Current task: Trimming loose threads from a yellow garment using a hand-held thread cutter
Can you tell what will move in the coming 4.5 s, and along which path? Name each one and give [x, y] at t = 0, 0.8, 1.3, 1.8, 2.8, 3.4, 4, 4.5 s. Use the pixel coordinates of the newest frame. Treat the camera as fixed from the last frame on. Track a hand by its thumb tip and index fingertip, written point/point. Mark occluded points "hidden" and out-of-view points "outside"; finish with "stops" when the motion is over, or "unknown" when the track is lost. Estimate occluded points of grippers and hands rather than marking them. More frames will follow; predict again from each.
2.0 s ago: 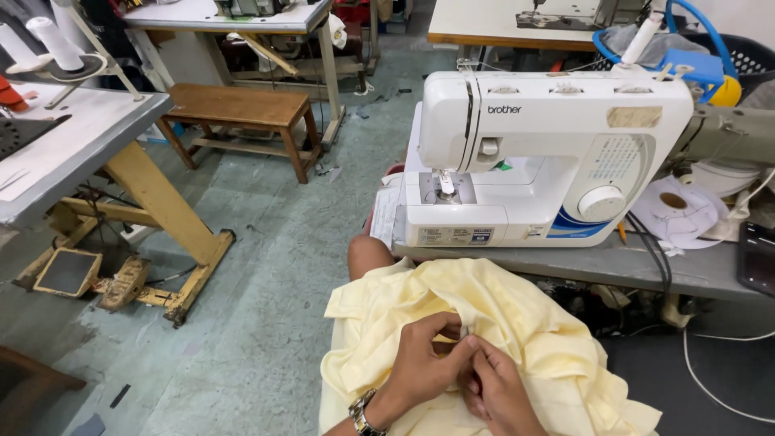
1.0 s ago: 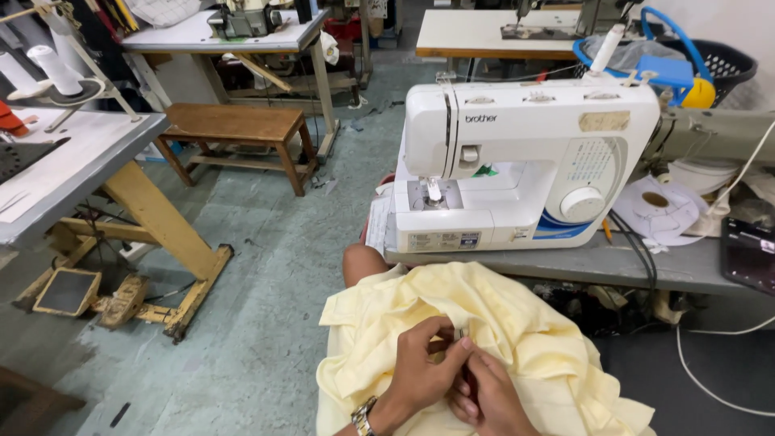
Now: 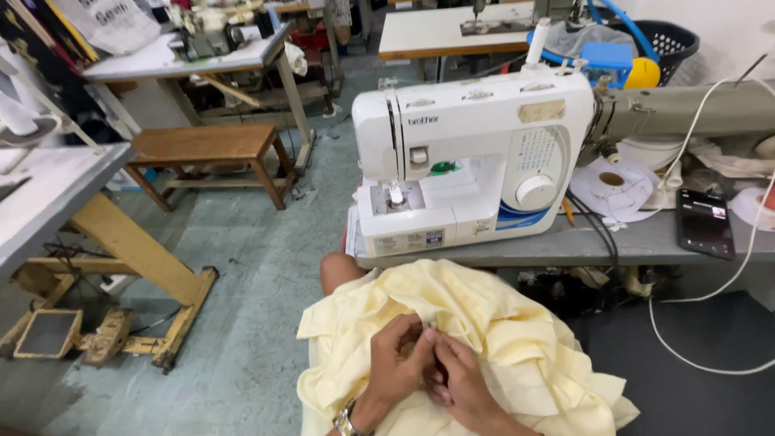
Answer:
pale yellow garment: [446, 343] [426, 351] [430, 352] [419, 346] [433, 349] stops
black and red thread cutter: [432, 332] [437, 347] [440, 345] [445, 352] [440, 341] [431, 339] [437, 345] [434, 338]
left hand: [431, 330]/[423, 338] [418, 323]/[417, 331] [423, 325]/[426, 319] [422, 325]/[426, 323] stops
right hand: [432, 335]/[425, 352] [438, 335]/[444, 368] [444, 327]/[431, 357] [448, 335]/[425, 357] [444, 329]/[427, 358] [439, 334]/[431, 363] [440, 330]/[425, 359] [440, 333]/[432, 363]

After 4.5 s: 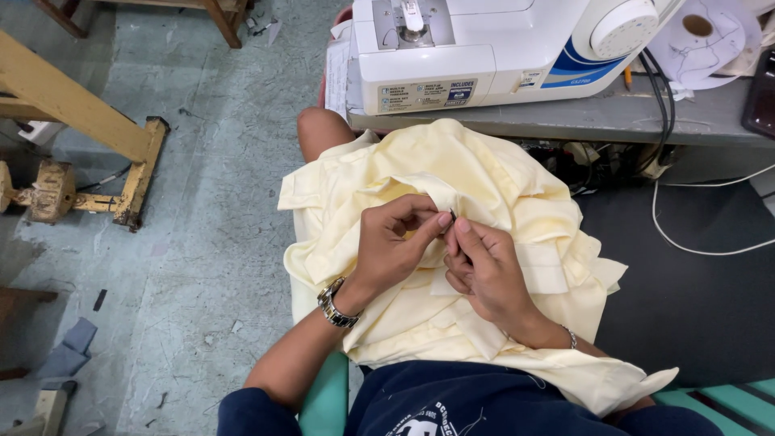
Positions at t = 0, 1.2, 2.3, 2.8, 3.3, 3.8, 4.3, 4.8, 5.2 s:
pale yellow garment: [451, 240] [450, 242] [449, 246] [441, 249] [442, 249] [440, 251] stops
black and red thread cutter: [454, 224] [463, 233] outside outside outside outside outside outside hidden
left hand: [447, 214]/[444, 212] [444, 216]/[445, 205] [380, 203]/[372, 151] [394, 221]/[397, 166] [398, 224]/[403, 166] [401, 228]/[411, 171] [402, 228]/[413, 174] [402, 230]/[413, 177] [405, 232]/[429, 191]
right hand: [462, 219]/[449, 251] [469, 213]/[446, 243] outside outside outside outside outside [771, 111]/outside outside

